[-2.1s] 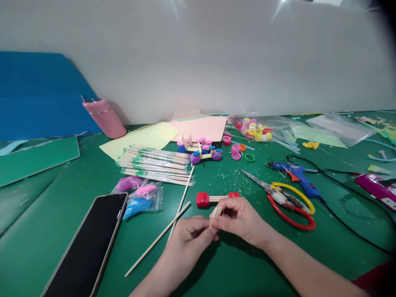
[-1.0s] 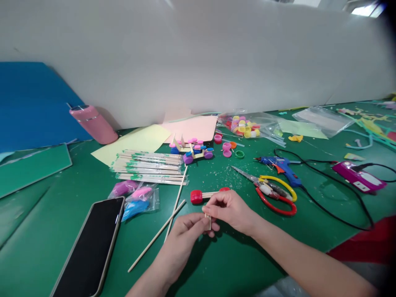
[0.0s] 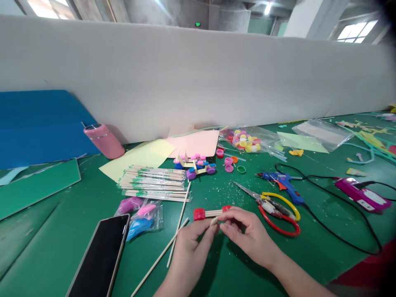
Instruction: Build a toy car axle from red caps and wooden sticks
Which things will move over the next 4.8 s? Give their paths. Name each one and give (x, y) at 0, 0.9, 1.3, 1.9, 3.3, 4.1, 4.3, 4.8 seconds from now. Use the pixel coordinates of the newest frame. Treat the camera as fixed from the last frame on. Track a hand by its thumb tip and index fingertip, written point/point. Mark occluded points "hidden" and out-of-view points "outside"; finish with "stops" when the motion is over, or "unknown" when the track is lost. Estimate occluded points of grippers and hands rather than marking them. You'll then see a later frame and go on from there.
bundle of short wooden sticks: (214, 221) (217, 223) (217, 231) (220, 245) (223, 236) (223, 234) (223, 233) (221, 228)
left hand: (216, 226)/(224, 226) (212, 228)/(218, 218) (223, 231)/(222, 250) (226, 244)/(217, 265) (229, 238)/(237, 244) (227, 231)/(235, 243) (228, 230)/(235, 239) (225, 229)/(232, 241)
right hand: (222, 226)/(217, 225) (219, 216)/(226, 234) (226, 227)/(232, 243) (228, 240)/(234, 254) (225, 234)/(227, 243) (224, 227)/(226, 237) (223, 224)/(225, 232) (222, 224)/(224, 233)

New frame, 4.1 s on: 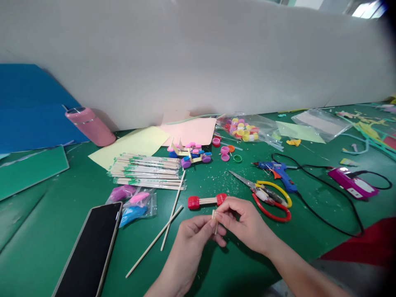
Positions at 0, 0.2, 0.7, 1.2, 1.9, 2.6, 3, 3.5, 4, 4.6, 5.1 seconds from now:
left hand: (219, 218)/(226, 229) (220, 217)/(226, 226) (218, 217)/(224, 227) (221, 222)/(227, 226) (220, 215)/(224, 223) (218, 211)/(222, 217) (219, 214)/(224, 224) (218, 213)/(223, 221) (219, 215)/(222, 220) (219, 220)/(225, 225) (216, 221)/(223, 228)
right hand: (217, 214)/(218, 224) (215, 212)/(217, 219) (214, 212)/(216, 220) (215, 218)/(215, 221) (212, 219)/(211, 209) (213, 230)/(207, 204) (212, 235)/(208, 213) (211, 236)/(207, 209) (211, 237)/(205, 208) (216, 224)/(209, 212) (214, 217)/(210, 218)

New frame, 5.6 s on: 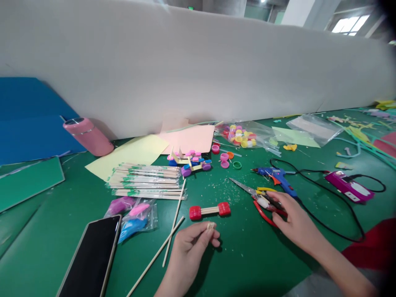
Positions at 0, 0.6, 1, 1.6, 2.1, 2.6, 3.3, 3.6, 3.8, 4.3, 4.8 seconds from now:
bundle of short wooden sticks: (211, 228) (208, 233) (209, 233) (213, 235) (215, 236) (215, 235) (214, 236) (213, 235) (216, 241) (222, 257) (225, 265)
scissors with red and yellow handles: (261, 200) (272, 208) (249, 234) (254, 239) (254, 240) (254, 241) (254, 246) (254, 245) (254, 244) (258, 249) (261, 253)
left hand: (216, 229)/(221, 231) (213, 230)/(219, 235) (216, 234)/(222, 242) (219, 240)/(225, 247) (217, 239)/(225, 251) (218, 239)/(225, 254) (217, 237)/(221, 257) (217, 239)/(220, 259) (220, 246)/(223, 267) (225, 260)/(233, 277) (227, 266)/(236, 277)
right hand: (273, 212)/(265, 196) (279, 220)/(268, 202) (260, 262)/(248, 214) (266, 259)/(251, 220) (266, 256)/(250, 223) (259, 260)/(249, 232) (259, 257)/(257, 249) (258, 255)/(255, 246) (258, 254)/(255, 242) (260, 263)/(255, 241) (263, 261)/(262, 249)

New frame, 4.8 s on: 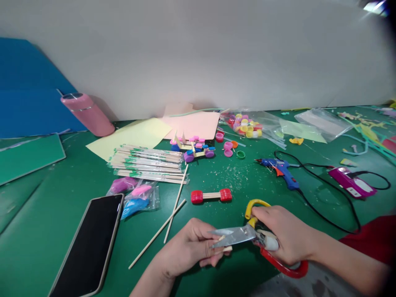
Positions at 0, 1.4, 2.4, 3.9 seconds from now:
bundle of short wooden sticks: (225, 244) (212, 213) (216, 209) (217, 213)
scissors with red and yellow handles: (259, 236) (259, 189) (264, 191) (264, 191)
left hand: (227, 246)/(235, 255) (216, 207)/(220, 213) (222, 202)/(225, 207) (223, 206)/(230, 212)
right hand: (260, 243)/(260, 233) (253, 206)/(253, 189) (216, 230)/(214, 193) (216, 228)/(215, 204)

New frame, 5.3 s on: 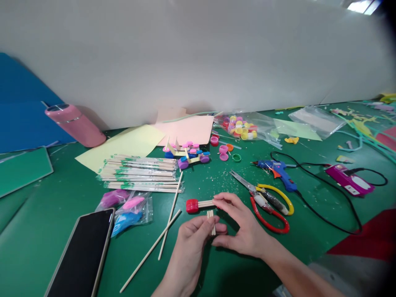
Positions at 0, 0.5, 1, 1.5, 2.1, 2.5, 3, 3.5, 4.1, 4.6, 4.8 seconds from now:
bundle of short wooden sticks: (212, 223) (212, 223) (213, 224) (215, 227) (216, 228) (216, 227) (215, 226) (213, 226) (214, 228) stops
left hand: (218, 216)/(222, 223) (218, 215)/(223, 217) (219, 217)/(225, 220) (221, 220)/(227, 223) (218, 218)/(224, 222) (219, 220)/(223, 222) (224, 223)/(226, 232) (220, 221)/(223, 228) (221, 221)/(224, 229) (223, 224)/(227, 233) (222, 223)/(225, 229)
right hand: (213, 245)/(210, 203) (214, 239)/(209, 206) (216, 237)/(209, 214) (214, 244)/(209, 215) (214, 248)/(209, 217) (214, 245)/(210, 215) (215, 245)/(209, 217) (215, 243)/(210, 210) (216, 242)/(211, 213) (219, 244)/(209, 218) (221, 244)/(210, 220)

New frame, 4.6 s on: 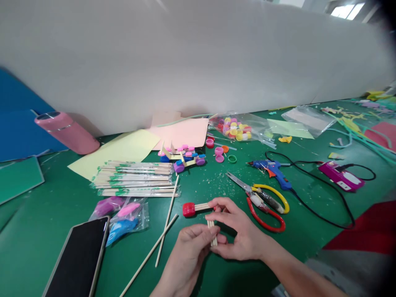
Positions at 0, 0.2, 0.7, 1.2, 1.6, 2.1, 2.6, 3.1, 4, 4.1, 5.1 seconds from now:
bundle of short wooden sticks: (212, 233) (213, 233) (212, 234) (209, 229) (209, 229) (210, 227) (214, 229) (210, 232) (206, 228) (207, 228) (202, 226)
scissors with red and yellow handles: (257, 198) (257, 198) (257, 198) (257, 198) (257, 198) (257, 198) (257, 198) (257, 198) (257, 198) (257, 197) (244, 237)
left hand: (220, 227)/(224, 236) (218, 226)/(222, 232) (216, 223)/(221, 228) (214, 222)/(217, 227) (213, 221)/(215, 226) (214, 225)/(217, 223) (217, 235)/(223, 222) (214, 223)/(217, 230) (211, 220)/(212, 223) (212, 221)/(213, 224) (205, 229)/(211, 234)
right hand: (217, 247)/(205, 221) (218, 248)/(206, 223) (218, 241)/(205, 224) (215, 252)/(207, 213) (213, 244)/(209, 207) (216, 246)/(211, 208) (220, 234)/(210, 227) (218, 232)/(207, 216) (268, 210)/(264, 192) (268, 208)/(264, 193) (250, 262)/(242, 218)

